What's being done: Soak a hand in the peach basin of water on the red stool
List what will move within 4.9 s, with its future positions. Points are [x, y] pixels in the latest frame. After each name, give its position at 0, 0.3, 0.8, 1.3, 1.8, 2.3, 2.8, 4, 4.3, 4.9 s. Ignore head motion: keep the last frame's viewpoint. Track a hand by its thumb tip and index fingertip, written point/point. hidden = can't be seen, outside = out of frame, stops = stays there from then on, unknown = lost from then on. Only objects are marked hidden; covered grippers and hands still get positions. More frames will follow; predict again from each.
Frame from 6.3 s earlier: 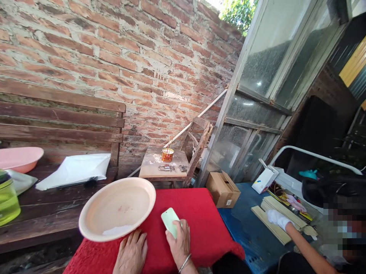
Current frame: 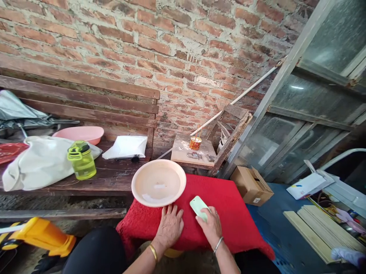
light green scrub brush: [200, 207] [238, 214] [230, 212] [191, 203] [233, 209] [197, 200] [193, 201] [236, 198] [235, 197] [222, 196]
right hand: [201, 215]/[202, 212] [231, 214]/[235, 218] [226, 216]/[229, 218] [192, 211]/[193, 207] [231, 213]/[232, 213] [200, 210]/[201, 205] [195, 208]/[196, 204] [233, 200]/[237, 202] [232, 200]/[235, 200] [223, 203]/[224, 200]

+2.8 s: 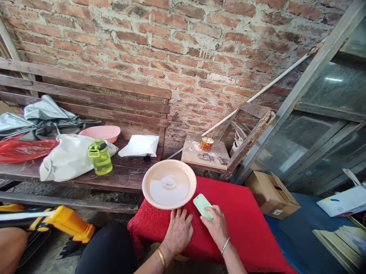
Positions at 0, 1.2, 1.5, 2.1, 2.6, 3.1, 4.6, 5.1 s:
light green scrub brush: [203, 206] [252, 208] [252, 207] [236, 204] [235, 204] [234, 204] [242, 204] [241, 204]
left hand: [190, 225]/[192, 215] [189, 224]/[191, 215] [186, 222]/[189, 215] stops
right hand: [205, 214]/[207, 210] [249, 210]/[253, 212] [248, 209]/[251, 210] [237, 211]/[238, 208] [236, 211]/[237, 207] [236, 210]/[236, 207] [240, 209]/[241, 208] [239, 209]/[241, 208]

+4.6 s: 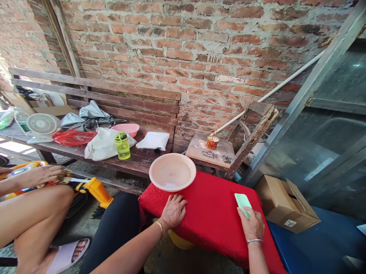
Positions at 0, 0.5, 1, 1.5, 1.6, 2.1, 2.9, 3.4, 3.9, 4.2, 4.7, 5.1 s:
light green scrub brush: [244, 204] [242, 203] [249, 205] [252, 208] [248, 210] [262, 228] [213, 196] [240, 200] [237, 193] [246, 199] [243, 208] [202, 202]
right hand: [240, 208]/[243, 208] [238, 208]/[242, 208] [243, 207]/[246, 208] [248, 208]/[251, 212] [244, 211]/[247, 214] [254, 227]/[258, 231] [210, 201]/[213, 202] [234, 199]/[239, 203] [232, 196]/[237, 199] [240, 202]/[246, 206] [235, 205]/[242, 212] [199, 207]/[205, 208]

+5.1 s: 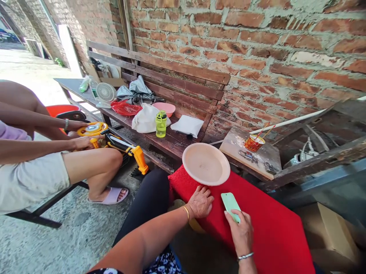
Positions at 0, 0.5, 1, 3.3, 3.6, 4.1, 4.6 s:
light green scrub brush: [231, 205] [210, 196] [191, 188] [222, 198] [201, 202] [234, 221] outside
left hand: [212, 204]/[212, 201] [209, 201]/[217, 197] [186, 162]/[187, 161] [190, 164]/[189, 160] stops

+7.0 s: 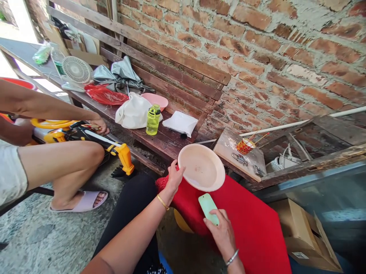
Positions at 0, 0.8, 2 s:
light green scrub brush: [209, 208] [242, 214] [239, 187]
right hand: [208, 218]/[210, 216] [236, 215]/[239, 218] [237, 191]/[238, 191]

